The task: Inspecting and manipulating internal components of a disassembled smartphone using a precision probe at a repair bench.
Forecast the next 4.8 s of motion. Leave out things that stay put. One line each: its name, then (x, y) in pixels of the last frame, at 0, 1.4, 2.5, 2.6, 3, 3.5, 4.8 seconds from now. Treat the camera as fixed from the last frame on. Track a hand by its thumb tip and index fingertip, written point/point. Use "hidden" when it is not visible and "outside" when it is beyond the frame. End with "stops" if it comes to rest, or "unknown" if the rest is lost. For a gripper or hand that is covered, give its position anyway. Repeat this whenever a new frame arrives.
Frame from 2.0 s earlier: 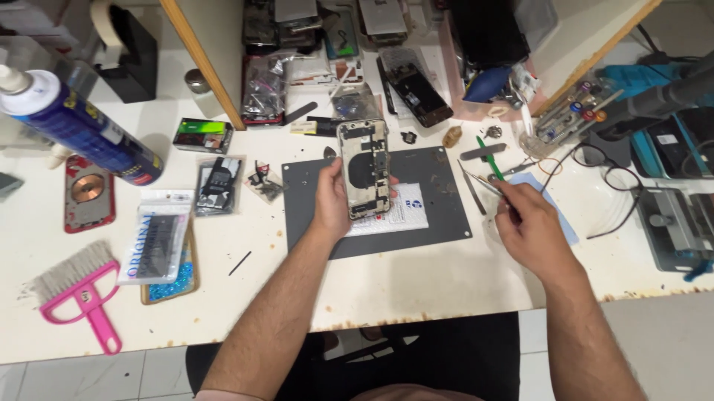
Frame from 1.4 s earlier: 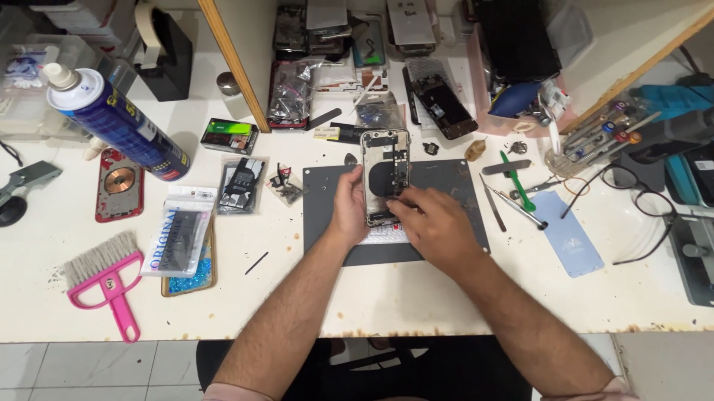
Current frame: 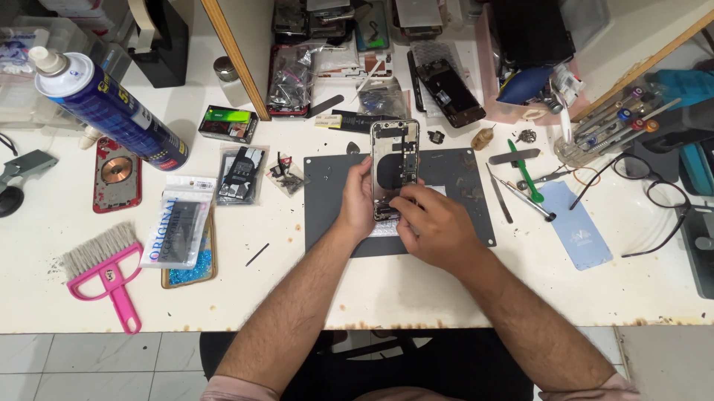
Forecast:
thin black precision probe: (408, 223) (396, 203) hidden hidden (441, 195) (532, 218) (562, 238)
left hand: (365, 156)/(388, 162) (367, 158)/(387, 157) (365, 158)/(384, 157) (365, 158)/(385, 157) (363, 156)/(386, 155) (367, 162)/(414, 164) (362, 162)/(407, 162)
right hand: (402, 210)/(392, 203) (409, 204)/(400, 200) (407, 204)/(396, 204) (406, 200)/(398, 198) (422, 192)/(420, 186) (510, 206)/(508, 202) (534, 240)/(540, 231)

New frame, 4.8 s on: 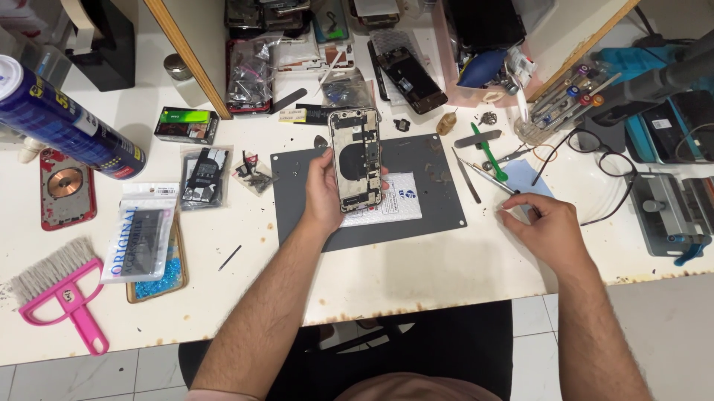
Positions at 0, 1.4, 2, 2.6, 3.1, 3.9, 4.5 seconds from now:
thin black precision probe: (527, 212) (518, 218) (513, 222) (493, 183) (396, 142) (383, 154) (379, 154)
left hand: (329, 153)/(374, 149) (330, 152)/(373, 151) (329, 151)/(371, 150) (341, 156)/(381, 156) (324, 152)/(354, 143) (327, 146)/(348, 129) (324, 151)/(346, 136)
right hand: (501, 216)/(507, 207) (507, 218)/(496, 209) (500, 219)/(496, 205) (486, 183)/(476, 169) (395, 147)/(391, 132) (380, 152)/(376, 141) (379, 155)/(372, 144)

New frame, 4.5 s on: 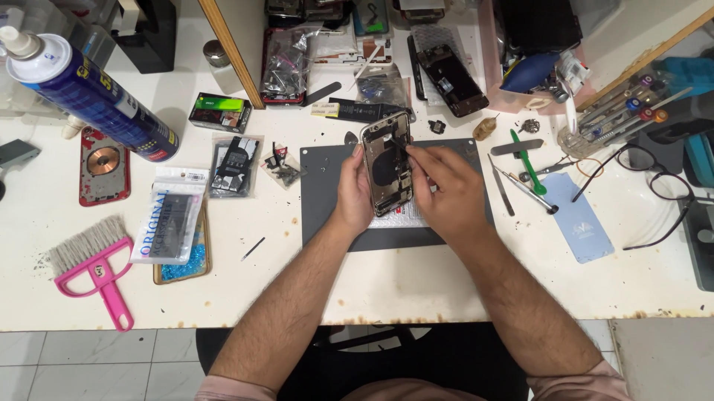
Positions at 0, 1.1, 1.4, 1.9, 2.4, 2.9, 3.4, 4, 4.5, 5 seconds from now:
left hand: (355, 150)/(379, 136) (351, 148)/(390, 131) (365, 147)/(386, 130) (357, 151)/(391, 132) stops

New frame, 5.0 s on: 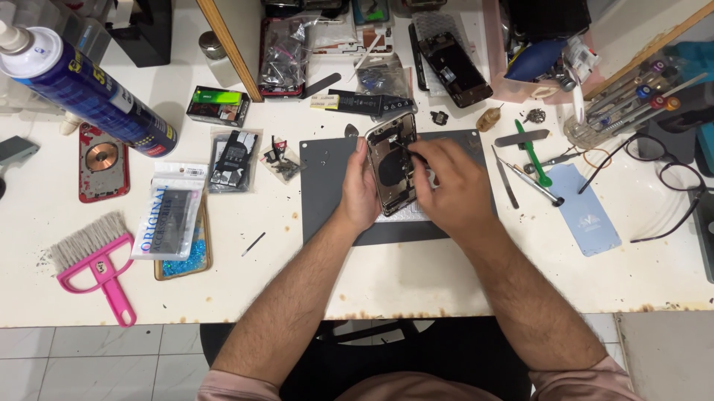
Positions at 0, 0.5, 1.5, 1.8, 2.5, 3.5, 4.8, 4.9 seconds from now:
thin black precision probe: (418, 157) (420, 157) (418, 160) (421, 160) (418, 159) (445, 157) (559, 214) (561, 214)
left hand: (357, 140)/(395, 127) (355, 141)/(390, 128) (364, 139)/(385, 125) (369, 133)/(371, 122) (365, 138)/(379, 126) (358, 138)/(359, 130) (357, 131)/(419, 145) (357, 131)/(419, 146)
right hand: (417, 155)/(409, 144) (412, 157)/(415, 147) (411, 162)/(413, 152) (419, 154)/(411, 149) (410, 158)/(413, 147) (429, 153)/(422, 142) (544, 216)/(543, 213) (545, 216)/(542, 209)

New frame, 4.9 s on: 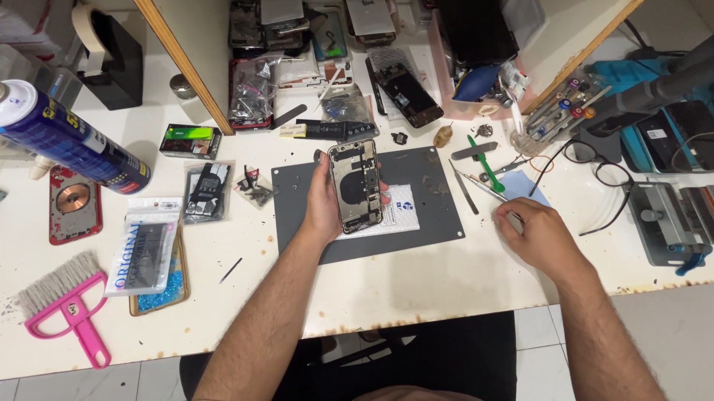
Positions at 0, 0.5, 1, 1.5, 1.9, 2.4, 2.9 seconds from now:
thin black precision probe: (514, 216) (513, 224) (516, 229) (519, 220) (460, 195) (378, 166) (385, 174)
left hand: (321, 155)/(380, 164) (321, 156)/(379, 164) (322, 157)/(379, 165) (323, 159)/(381, 167) (323, 160)/(375, 167) (324, 157)/(332, 151) (330, 152)/(334, 144)
right hand: (501, 219)/(498, 213) (500, 238)/(493, 227) (498, 229)/(496, 221) (502, 221)/(501, 210) (454, 196)/(446, 181) (375, 167)/(369, 150) (385, 169)/(374, 161)

